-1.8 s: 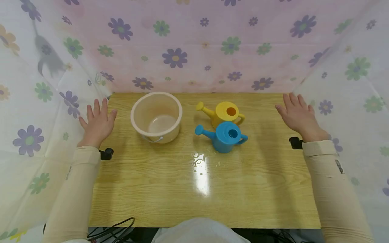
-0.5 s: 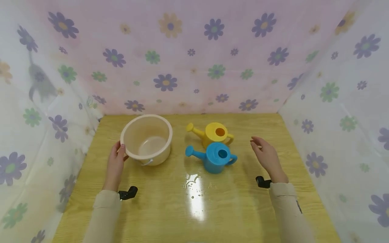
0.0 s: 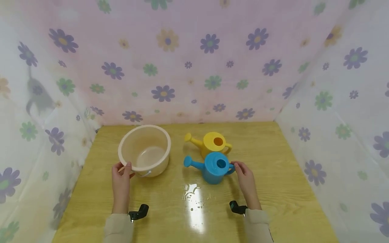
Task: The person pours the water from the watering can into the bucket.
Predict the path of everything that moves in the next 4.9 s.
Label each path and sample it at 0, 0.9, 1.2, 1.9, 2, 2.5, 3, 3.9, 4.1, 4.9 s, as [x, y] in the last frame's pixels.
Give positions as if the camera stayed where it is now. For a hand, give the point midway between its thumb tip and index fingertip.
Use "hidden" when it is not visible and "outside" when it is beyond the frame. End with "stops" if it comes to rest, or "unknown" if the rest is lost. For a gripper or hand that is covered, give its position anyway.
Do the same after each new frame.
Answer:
blue watering can: [215, 167] [209, 170] [210, 175] [209, 171] [206, 170] [202, 170] [201, 172] stops
beige plastic bucket: [145, 151] [151, 155] stops
right hand: [238, 163] [225, 180] [229, 181] [232, 176] [229, 175] [223, 171] [222, 174] [215, 177] [213, 177] [211, 178]

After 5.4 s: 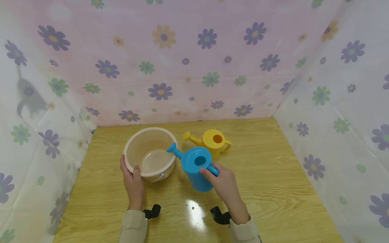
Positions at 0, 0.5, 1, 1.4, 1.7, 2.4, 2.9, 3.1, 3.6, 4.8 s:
right hand: [210, 175] [211, 174] [211, 172] [210, 171] [208, 169] [206, 166] [204, 165] [203, 165] [203, 167] [205, 172]

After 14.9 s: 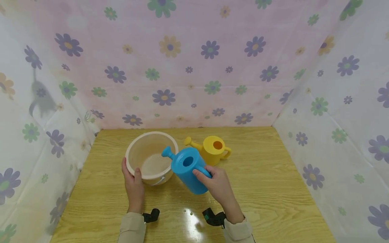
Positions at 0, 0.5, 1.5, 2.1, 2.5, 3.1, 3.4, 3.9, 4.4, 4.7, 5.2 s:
blue watering can: [190, 170] [190, 171] [184, 171] stops

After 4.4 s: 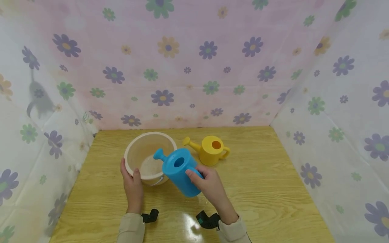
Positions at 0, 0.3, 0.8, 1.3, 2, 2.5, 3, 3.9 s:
right hand: [196, 178] [196, 178] [196, 178] [195, 177] [194, 177] [195, 178] [194, 179] [196, 170]

